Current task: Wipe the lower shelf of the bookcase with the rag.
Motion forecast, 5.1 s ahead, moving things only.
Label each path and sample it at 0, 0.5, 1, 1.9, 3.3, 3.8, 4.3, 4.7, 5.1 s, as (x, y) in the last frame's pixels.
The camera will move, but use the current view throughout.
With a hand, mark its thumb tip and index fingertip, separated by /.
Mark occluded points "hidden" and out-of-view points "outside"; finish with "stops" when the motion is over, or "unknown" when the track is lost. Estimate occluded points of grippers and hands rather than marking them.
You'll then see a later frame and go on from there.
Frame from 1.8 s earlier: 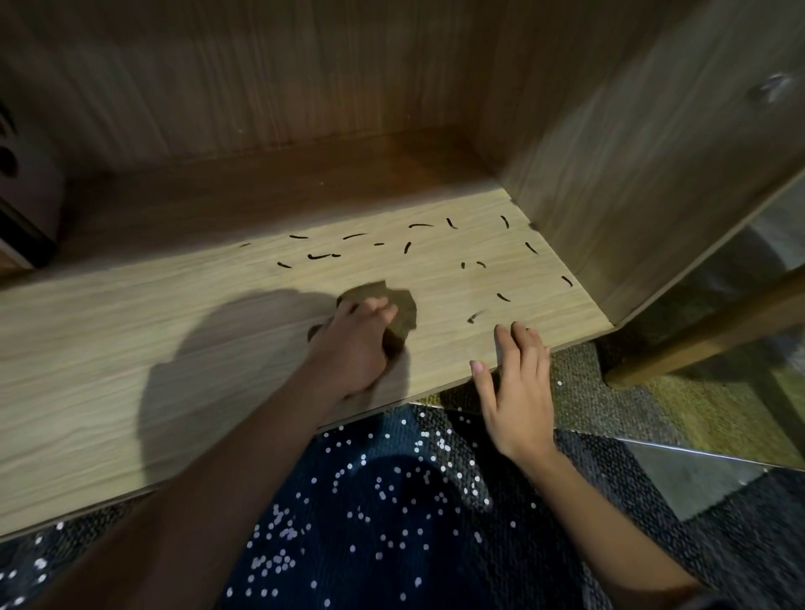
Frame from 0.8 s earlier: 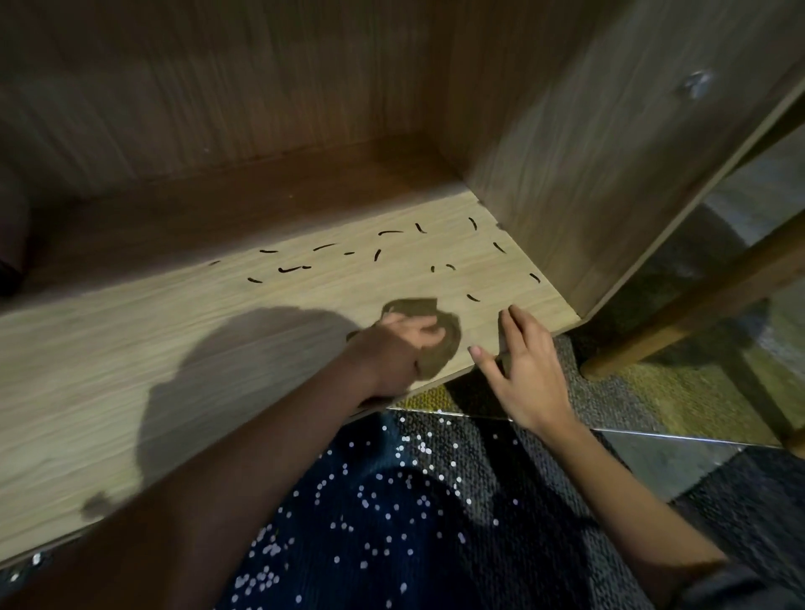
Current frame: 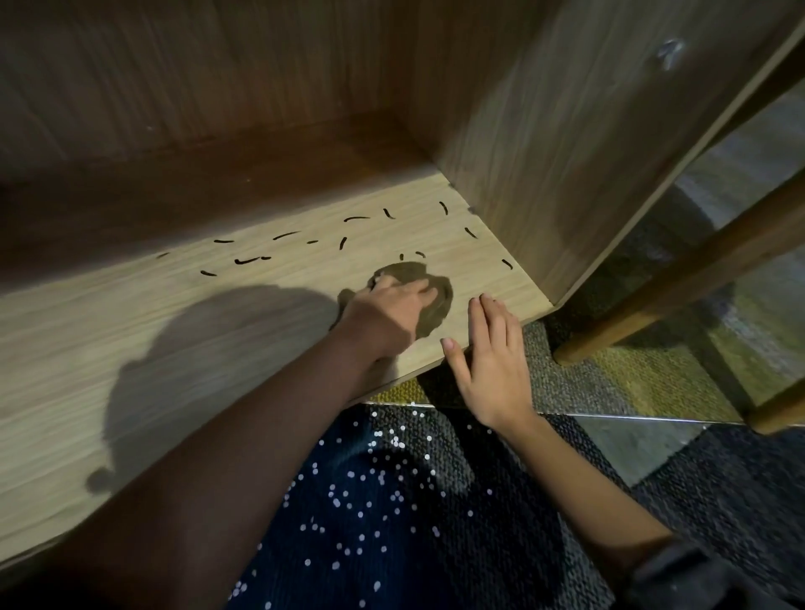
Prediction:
brown rag: (410, 293) (422, 287) (427, 283) (343, 304) (485, 293) (486, 285) (480, 276) (480, 268) (476, 269)
left hand: (402, 317)/(441, 278) (414, 313)/(448, 270) (424, 305)/(453, 261) (344, 344)/(367, 285) (420, 345)/(379, 265) (440, 352)/(393, 268) stops
right hand: (447, 334)/(476, 298) (465, 324)/(484, 288) (469, 327)/(485, 287) (470, 327)/(485, 286) (483, 303)/(458, 267) (484, 274)/(487, 255) (476, 271)/(479, 254) (480, 264)/(478, 247) (474, 267)/(471, 252)

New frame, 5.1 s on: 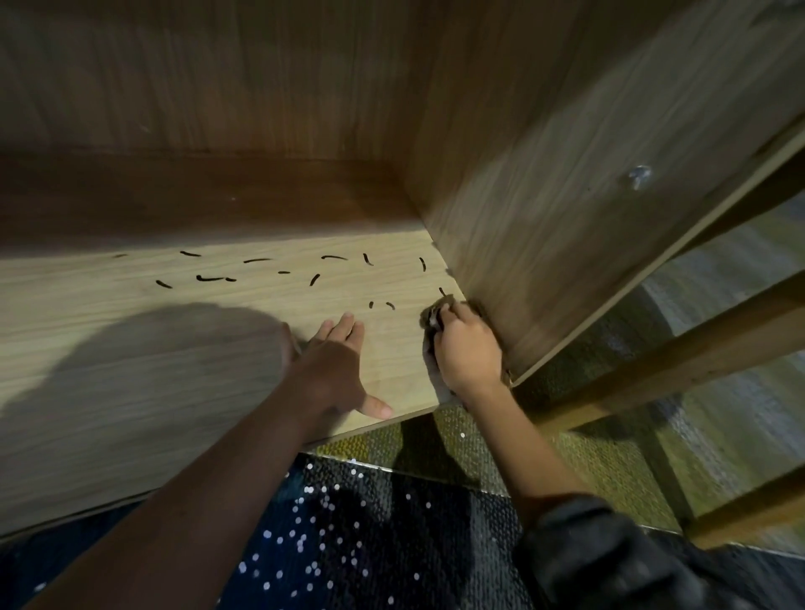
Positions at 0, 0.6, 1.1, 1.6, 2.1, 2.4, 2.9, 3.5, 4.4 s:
brown rag: (443, 330) (443, 335) (442, 317) (436, 310) (436, 304) (454, 354) (409, 365) (351, 357) (444, 344)
left hand: (389, 413)/(360, 316) (388, 411)/(358, 315) (388, 411)/(359, 314) (388, 413)/(357, 315) (386, 410)/(358, 314) (389, 405)/(355, 311) (299, 430)/(254, 341) (295, 431)/(257, 369) (344, 361)/(291, 314)
right hand: (441, 327)/(441, 311) (448, 321)/(437, 304) (446, 299)/(439, 293) (440, 295)/(433, 281) (437, 293)/(433, 275) (455, 339)/(448, 319) (404, 365)/(382, 345) (348, 353)/(321, 330) (448, 326)/(437, 307)

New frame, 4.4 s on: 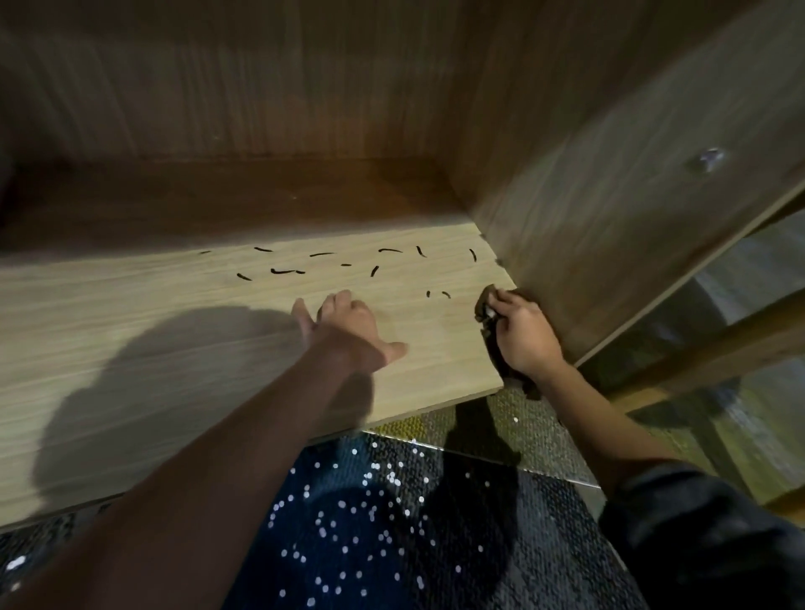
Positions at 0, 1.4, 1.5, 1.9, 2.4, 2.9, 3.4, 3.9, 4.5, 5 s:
brown rag: (498, 332) (452, 307) (443, 318) (443, 331) (435, 327) (426, 314) (419, 331) (343, 329) (466, 338) (474, 305)
left hand: (410, 346)/(356, 304) (426, 364)/(376, 328) (429, 364)/(378, 326) (428, 361)/(380, 329) (426, 363)/(373, 306) (360, 375)/(341, 317) (326, 417)/(293, 332) (328, 413)/(294, 332) (386, 382)/(353, 316) (469, 334)/(431, 284)
right hand: (502, 315)/(489, 297) (442, 292)/(426, 276) (434, 309)/(419, 295) (440, 337)/(420, 317) (432, 328)/(407, 306) (422, 308)/(399, 296) (416, 322)/(395, 310) (324, 333)/(303, 306) (474, 332)/(449, 297) (484, 300)/(461, 272)

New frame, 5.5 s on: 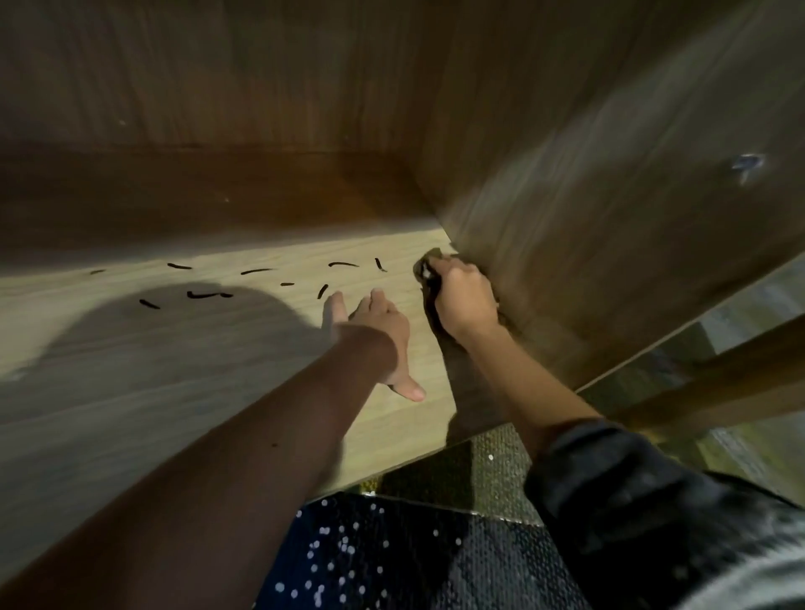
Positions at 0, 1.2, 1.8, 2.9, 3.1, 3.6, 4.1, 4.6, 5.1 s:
brown rag: (440, 284) (443, 323) (436, 296) (398, 282) (393, 312) (384, 329) (397, 278) (378, 288) (343, 322)
left hand: (418, 395)/(385, 300) (418, 391)/(387, 296) (422, 390)/(384, 294) (344, 380)/(287, 311) (347, 379)/(288, 308) (346, 377)/(291, 307) (344, 376)/(286, 301) stops
right hand: (444, 281)/(433, 257) (438, 328)/(423, 286) (441, 301)/(428, 264) (396, 266)/(373, 246) (392, 310)/(365, 283) (385, 333)/(356, 304) (398, 268)/(370, 250) (379, 292)/(347, 269) (349, 326)/(312, 305)

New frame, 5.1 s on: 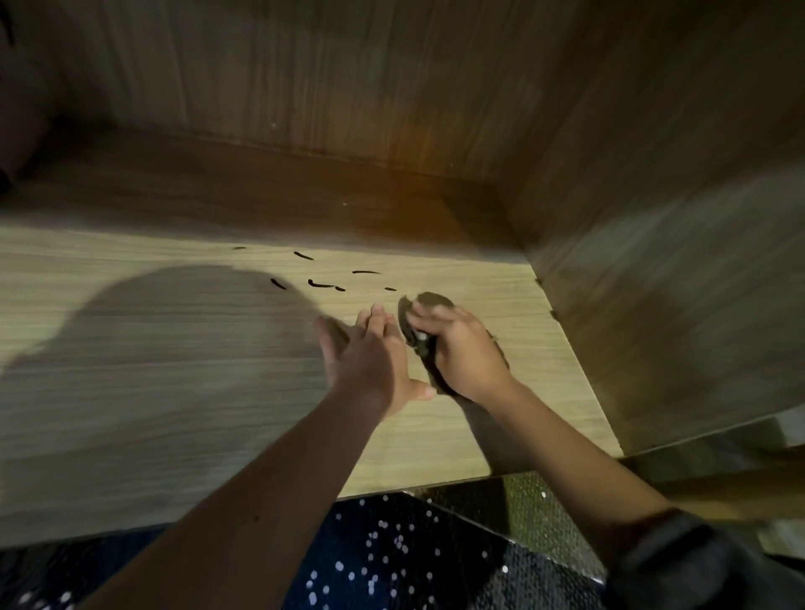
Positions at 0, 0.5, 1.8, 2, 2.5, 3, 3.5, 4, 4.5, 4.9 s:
brown rag: (433, 333) (456, 308) (389, 334) (354, 383) (410, 335) (452, 315) (436, 300) (399, 324) (418, 311) (422, 299)
left hand: (434, 381)/(387, 302) (432, 382)/(387, 301) (323, 451)/(292, 329) (324, 451)/(291, 329) (322, 453)/(289, 330) (385, 401)/(341, 315) (388, 400)/(338, 315) (388, 402)/(341, 306) stops
right hand: (438, 338)/(407, 312) (459, 301)/(436, 278) (387, 332)/(357, 302) (358, 385)/(313, 360) (412, 337)/(381, 312) (453, 300)/(431, 277) (433, 294)/(416, 273) (397, 326)/(370, 295) (416, 313)/(388, 284) (422, 297)/(398, 271)

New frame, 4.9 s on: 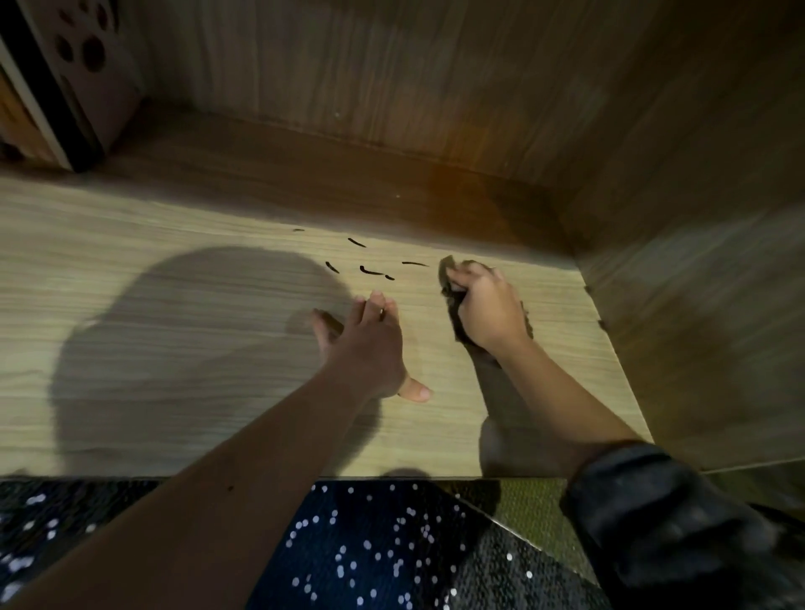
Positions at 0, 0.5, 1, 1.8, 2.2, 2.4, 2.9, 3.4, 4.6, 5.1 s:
brown rag: (468, 296) (480, 288) (519, 287) (430, 334) (421, 339) (450, 326) (464, 301) (450, 262) (426, 321) (341, 345)
left hand: (431, 392)/(388, 289) (430, 392)/(386, 292) (430, 394)/(387, 317) (419, 380)/(403, 320) (373, 356)/(331, 291) (389, 374)/(332, 284) (389, 381)/(336, 282) (387, 381)/(334, 282) (352, 371)/(331, 283) (307, 342)/(299, 288)
right hand: (468, 293)/(446, 266) (474, 284)/(461, 259) (521, 269)/(512, 253) (417, 340)/(409, 301) (415, 352)/(391, 314) (450, 341)/(427, 315) (471, 305)/(440, 289) (452, 263)/(435, 243) (419, 331)/(395, 297) (351, 340)/(325, 296)

